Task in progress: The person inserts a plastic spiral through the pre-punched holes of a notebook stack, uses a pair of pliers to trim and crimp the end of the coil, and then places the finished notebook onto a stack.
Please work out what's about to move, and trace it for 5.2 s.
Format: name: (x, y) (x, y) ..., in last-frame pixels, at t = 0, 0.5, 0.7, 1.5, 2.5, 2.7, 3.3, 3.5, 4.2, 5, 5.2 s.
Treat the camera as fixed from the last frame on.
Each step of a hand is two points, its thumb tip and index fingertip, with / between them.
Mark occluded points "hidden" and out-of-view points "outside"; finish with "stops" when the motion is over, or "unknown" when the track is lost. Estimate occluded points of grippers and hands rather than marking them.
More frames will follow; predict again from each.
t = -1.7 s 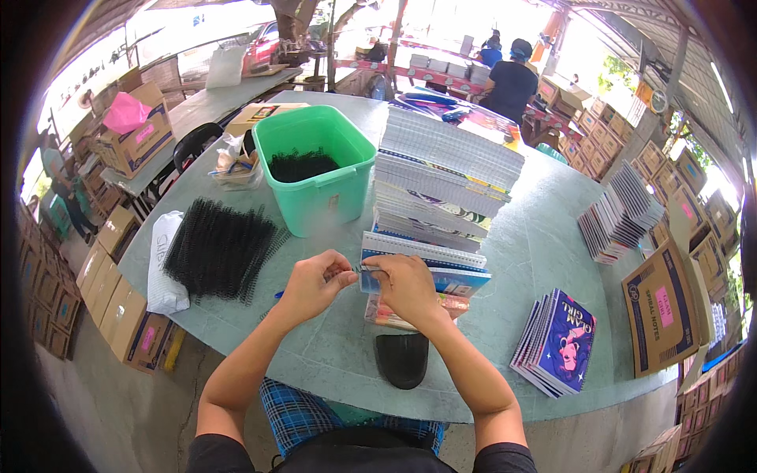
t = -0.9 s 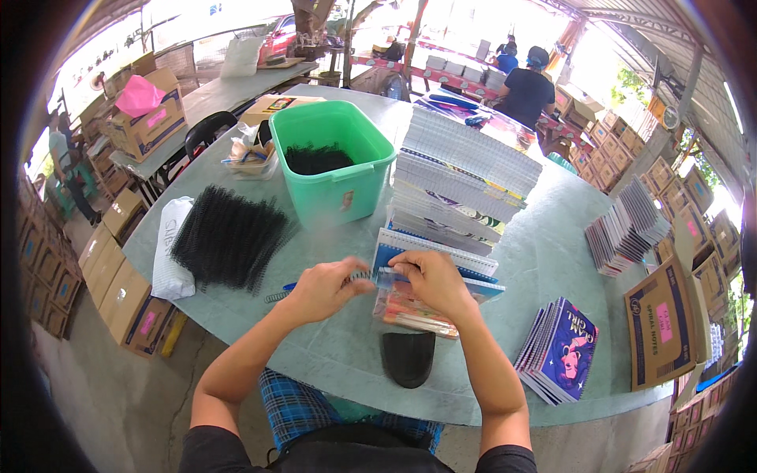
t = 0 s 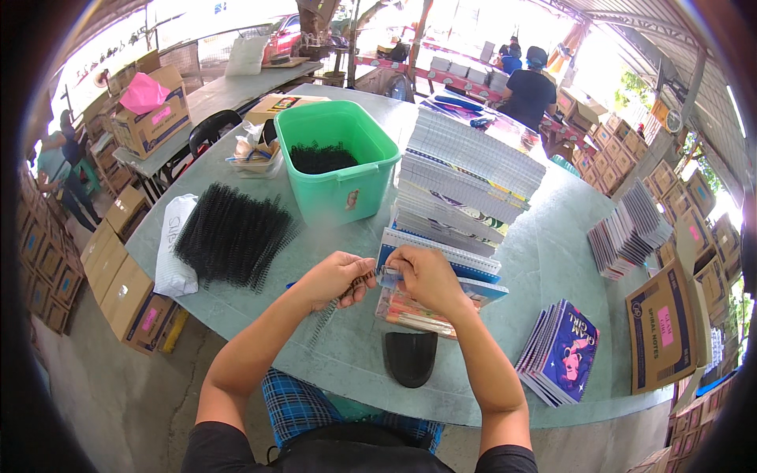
black rubber pad: (410, 358) (410, 358) (410, 358) (410, 358) (410, 350) (382, 282) (393, 305) (391, 285) (421, 261) (461, 294) (431, 361)
Glam Girl notebook with blue back: (459, 292) (459, 294) (461, 288) (453, 280) (459, 284) (427, 274) (421, 269) (424, 267) (447, 281) (392, 264) (422, 276)
black plastic spiral coil: (337, 300) (332, 311) (350, 264) (363, 258) (342, 263) (365, 241) (376, 255) (401, 244) (446, 271) (413, 256) (417, 263)
left hand: (374, 261)/(370, 285) (376, 261)/(372, 272) (362, 260)/(364, 252) (372, 255)/(366, 250) (401, 332)/(393, 310) (365, 282)/(374, 254) (374, 287)/(397, 272) (373, 284)/(392, 270) (409, 273)/(422, 254) (456, 274)/(464, 256) (437, 338)/(445, 325)
right hand: (398, 262)/(394, 263) (398, 272)/(397, 267) (400, 276)/(406, 264) (383, 264)/(387, 253) (409, 266)/(413, 256) (443, 275)/(446, 268) (430, 271)/(428, 263) (436, 281)/(437, 270) (467, 278)/(465, 277) (495, 276)/(465, 276) (468, 284)/(461, 279)

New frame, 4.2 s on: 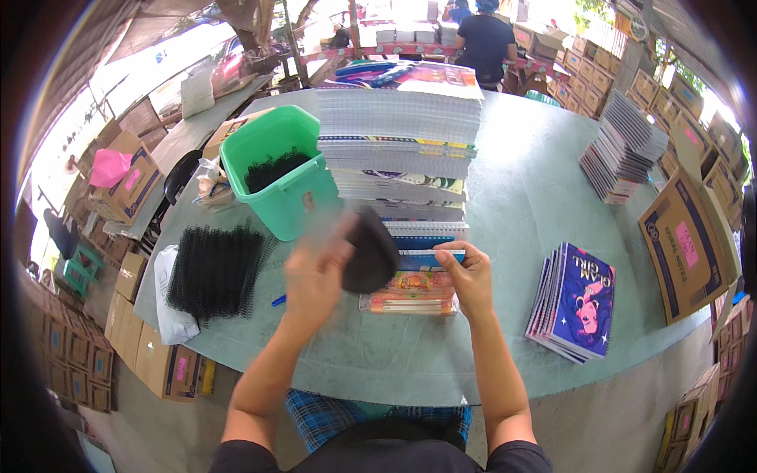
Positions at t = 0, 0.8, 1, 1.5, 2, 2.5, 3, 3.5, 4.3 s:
blue-handled pliers: (280, 300) (280, 300) (280, 300) (280, 300) (280, 300) (303, 303) (302, 288) (292, 282) (292, 285)
black rubber pad: (369, 251) (427, 273) (425, 348) (407, 344) stops
Glam Girl notebook with blue back: (414, 261) (353, 261) (389, 265) (379, 266) (377, 267) (373, 274) (374, 268) (373, 268) (380, 264)
black plastic spiral coil: (405, 252) (363, 247) (376, 251) (377, 252) (378, 251) (369, 258) (380, 246) (379, 251) (383, 251)
left hand: (361, 267)/(370, 243) (414, 253)/(420, 231) (423, 323)/(429, 307) (450, 271)/(452, 256) (456, 272)/(452, 263) (316, 315)/(315, 287) (323, 290)/(334, 285) (325, 284)/(321, 292) (324, 283)/(329, 296)
right hand: (435, 252)/(434, 250) (465, 241)/(435, 249) (437, 258)/(429, 254) (446, 271)/(440, 262) (451, 268)/(442, 259) (410, 272)/(414, 252) (339, 248)/(320, 236) (341, 251)/(318, 250) (337, 252)/(336, 242)

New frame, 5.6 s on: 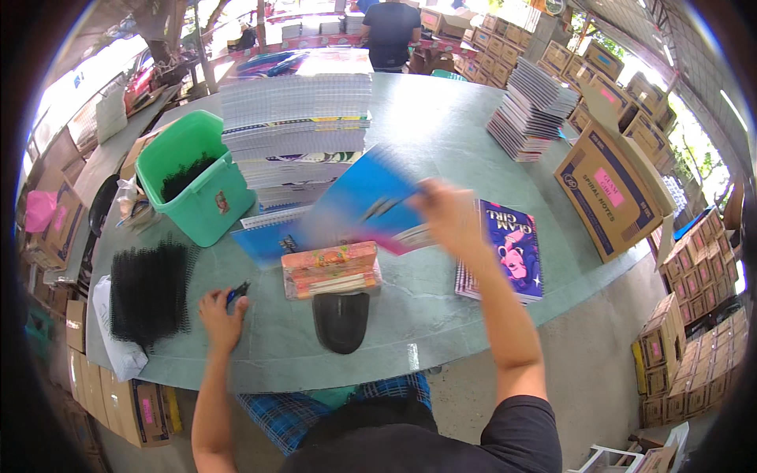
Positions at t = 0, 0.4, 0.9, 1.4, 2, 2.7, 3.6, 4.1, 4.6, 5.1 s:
blue-handled pliers: (235, 294) (223, 310) stops
black rubber pad: (342, 322) (342, 322) (342, 322) (342, 322) (342, 322) (342, 322) (222, 256) (226, 247) (254, 245) (285, 248)
Glam Girl notebook with blue back: (369, 207) (509, 249) (503, 244) stops
Glam Girl notebook with blue back: (274, 238) (274, 238) (274, 238) (305, 237) (308, 235) (310, 232) (292, 240) (294, 241) (301, 236) (323, 231)
black plastic spiral coil: (408, 180) (471, 242) stops
black plastic spiral coil: hidden hidden hidden (192, 274) (238, 262) (232, 248) (262, 243) (266, 241) (290, 231) (313, 220)
left hand: (239, 301)/(222, 289) (185, 311)/(174, 309) (146, 307)/(139, 305) (227, 285)/(209, 255) (248, 255)/(243, 249) (242, 259)/(233, 253) (232, 269)/(221, 240) (218, 255)/(216, 236) (251, 250)/(251, 223) (273, 250)/(280, 229)
right hand: (416, 209)/(422, 196) (476, 238)/(487, 218) (454, 214)/(465, 208) (259, 247)/(260, 231) (258, 253)/(260, 239) (257, 247)/(261, 235) (293, 244)/(290, 234) (297, 241)/(293, 235) (332, 233)/(330, 223) (357, 223)/(355, 220)

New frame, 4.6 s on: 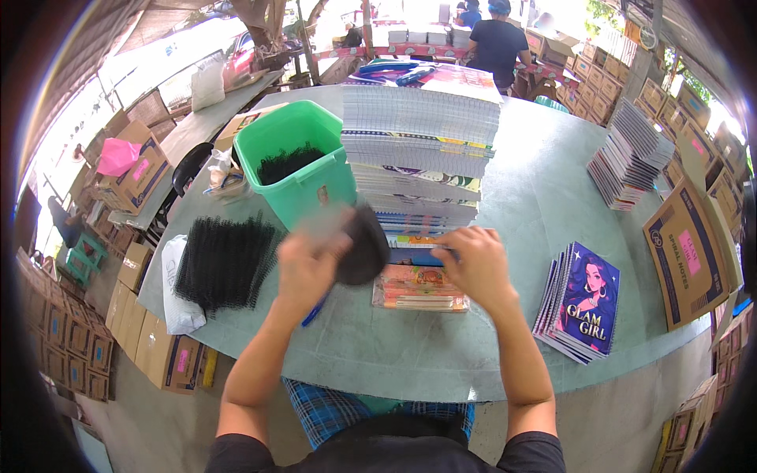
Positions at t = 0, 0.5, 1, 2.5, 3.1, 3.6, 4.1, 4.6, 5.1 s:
blue-handled pliers: (313, 312) (313, 312) (313, 312) (313, 312) (313, 312) (310, 299) (327, 264) (331, 264) (296, 192)
black rubber pad: (360, 246) (390, 255) (404, 253) (420, 337) stops
Glam Girl notebook with blue back: (416, 252) (431, 251) (439, 254) (406, 260) (397, 259) (407, 250) (426, 254) (430, 255) (433, 257)
black plastic spiral coil: (400, 241) (421, 236) (435, 240) (405, 251) (399, 250) (393, 236) (423, 238) (426, 242) (432, 254)
left hand: (355, 251)/(362, 224) (378, 255)/(388, 236) (379, 232)/(385, 207) (452, 273)/(449, 249) (476, 266)/(477, 251) (313, 311)/(309, 292) (348, 269)/(346, 278) (348, 266)/(348, 278) (313, 186)/(313, 185)
right hand: (438, 252)/(439, 241) (464, 247)/(462, 242) (464, 246)/(461, 242) (467, 257)/(465, 247) (471, 264)/(468, 254) (398, 247)/(395, 229) (361, 244)/(342, 237) (362, 242)/(366, 234) (361, 253)/(358, 242)

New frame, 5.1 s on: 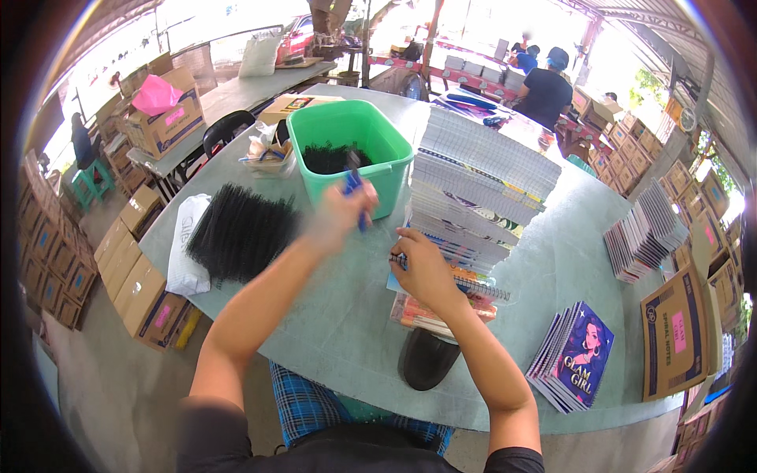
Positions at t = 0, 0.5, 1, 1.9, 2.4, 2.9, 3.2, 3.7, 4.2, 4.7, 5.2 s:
blue-handled pliers: (355, 189) (335, 254) (356, 287) (348, 290) stops
Glam Girl notebook with blue back: (455, 284) (555, 277) (582, 355) (564, 350) (558, 313) (562, 316) (572, 318) (585, 319) stops
black plastic spiral coil: (455, 280) (602, 278) (566, 341) (557, 325) (545, 336) (555, 338) (566, 339) (573, 341) stops
stack of purple spiral notebooks: (571, 357) (571, 357) (571, 357) (568, 350) (565, 324) (570, 324) stops
bunch of spare blue pliers: (477, 109) (477, 109) (477, 109) (477, 109) (477, 109) (477, 109) (477, 109) (475, 98) (374, 114) (298, 135) (249, 154)
left hand: (367, 188)/(364, 187) (339, 260)/(336, 245) (348, 294)/(350, 274) (523, 350)/(529, 356) (546, 260)/(549, 278) (565, 265)/(563, 288) (578, 276)/(563, 268) (498, 110)/(461, 85) (473, 89)/(462, 77) (263, 159)/(253, 159) (279, 163)/(273, 151)
right hand: (395, 264)/(396, 253) (596, 305)/(594, 287) (602, 366)/(602, 354) (616, 350)/(586, 351) (613, 360)/(594, 356) (611, 340)/(597, 329) (608, 342)/(597, 333) (632, 375)/(632, 366) (547, 303)/(550, 293) (460, 293)/(461, 284) (467, 236)/(465, 225)

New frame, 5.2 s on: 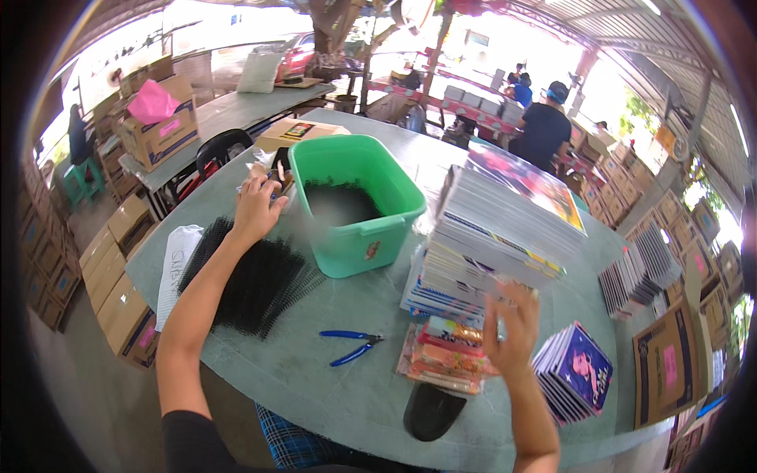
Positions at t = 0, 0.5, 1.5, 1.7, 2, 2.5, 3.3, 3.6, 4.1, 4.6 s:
black plastic spiral coil: hidden hidden hidden hidden hidden hidden (391, 330) (407, 322) (387, 310) (401, 315)
bunch of spare blue pliers: (251, 186) (267, 185) stops
batch of unbound blue-backed notebooks: hidden (525, 191) (472, 332) (471, 338) (465, 336) (482, 344) (484, 341) stops
left hand: (285, 202)/(278, 187) (348, 332)/(347, 314) (439, 324)/(439, 301) (435, 293)/(441, 289) (305, 312)/(293, 304) (273, 295)/(267, 294) (408, 333)/(406, 323) (414, 323)/(407, 314) (396, 324)/(394, 311) (402, 319)/(398, 310)
right hand: (491, 305)/(491, 296) (470, 197)/(466, 168) (507, 353)/(510, 340) (518, 329)/(522, 320) (532, 338)/(526, 329) (423, 329)/(435, 295) (424, 323)/(431, 316) (421, 328)/(425, 315) (422, 322)/(422, 312) (420, 321)/(427, 313)

